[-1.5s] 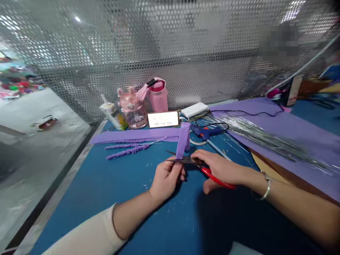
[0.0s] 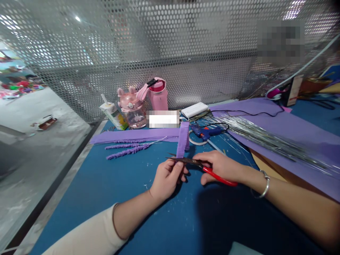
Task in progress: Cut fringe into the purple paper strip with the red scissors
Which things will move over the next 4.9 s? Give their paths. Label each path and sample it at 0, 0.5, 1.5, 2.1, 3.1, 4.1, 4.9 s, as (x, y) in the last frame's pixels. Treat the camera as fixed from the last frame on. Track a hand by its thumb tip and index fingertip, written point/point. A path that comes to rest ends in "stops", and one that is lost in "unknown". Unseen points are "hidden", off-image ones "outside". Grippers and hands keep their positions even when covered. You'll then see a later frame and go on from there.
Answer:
right hand: (200, 187)/(193, 167) (203, 194)/(192, 161) (199, 188)/(193, 165) (199, 184)/(194, 167) (204, 167)/(188, 160) (198, 191)/(189, 162) (196, 190)/(193, 167)

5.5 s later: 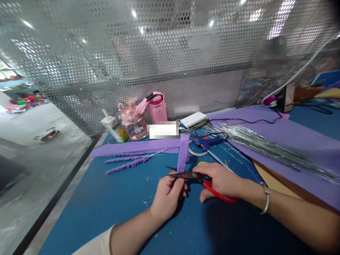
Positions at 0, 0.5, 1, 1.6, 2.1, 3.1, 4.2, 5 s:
right hand: (198, 203)/(195, 178) (203, 208)/(194, 177) (206, 216)/(192, 177) (203, 209)/(195, 181) (202, 206)/(195, 181) (206, 214)/(193, 176) (202, 208)/(197, 182) (204, 207)/(195, 176)

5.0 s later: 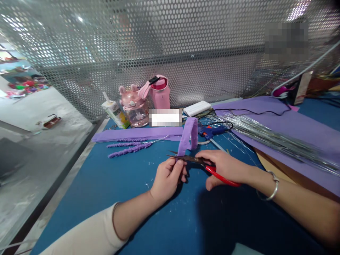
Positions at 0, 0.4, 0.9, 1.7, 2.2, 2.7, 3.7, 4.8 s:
left hand: (183, 159)/(186, 167) (185, 159)/(186, 170) (185, 161)/(187, 173) (185, 160)/(188, 168) (185, 159)/(186, 168) (185, 160)/(186, 171) (185, 161)/(187, 174) (184, 160)/(186, 170)
right hand: (204, 190)/(197, 163) (205, 194)/(195, 162) (202, 191)/(196, 167) (202, 188)/(197, 167) (203, 191)/(196, 163) (206, 197)/(192, 161) (200, 188)/(194, 168) (206, 195)/(194, 161)

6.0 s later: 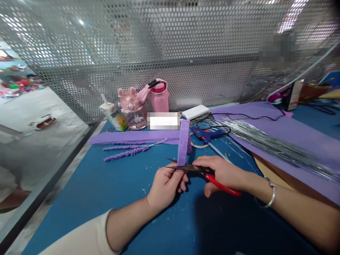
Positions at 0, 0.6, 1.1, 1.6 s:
red-handled scissors: (203, 173) (203, 172) (202, 172) (213, 173)
folded purple paper strip: (183, 142) (183, 141) (184, 141) (156, 138)
left hand: (185, 168)/(187, 179) (184, 166)/(187, 178) (183, 165)/(185, 177) (159, 157)/(162, 162)
right hand: (203, 199)/(192, 172) (201, 194)/(194, 171) (201, 196)/(194, 169) (217, 182)/(214, 168)

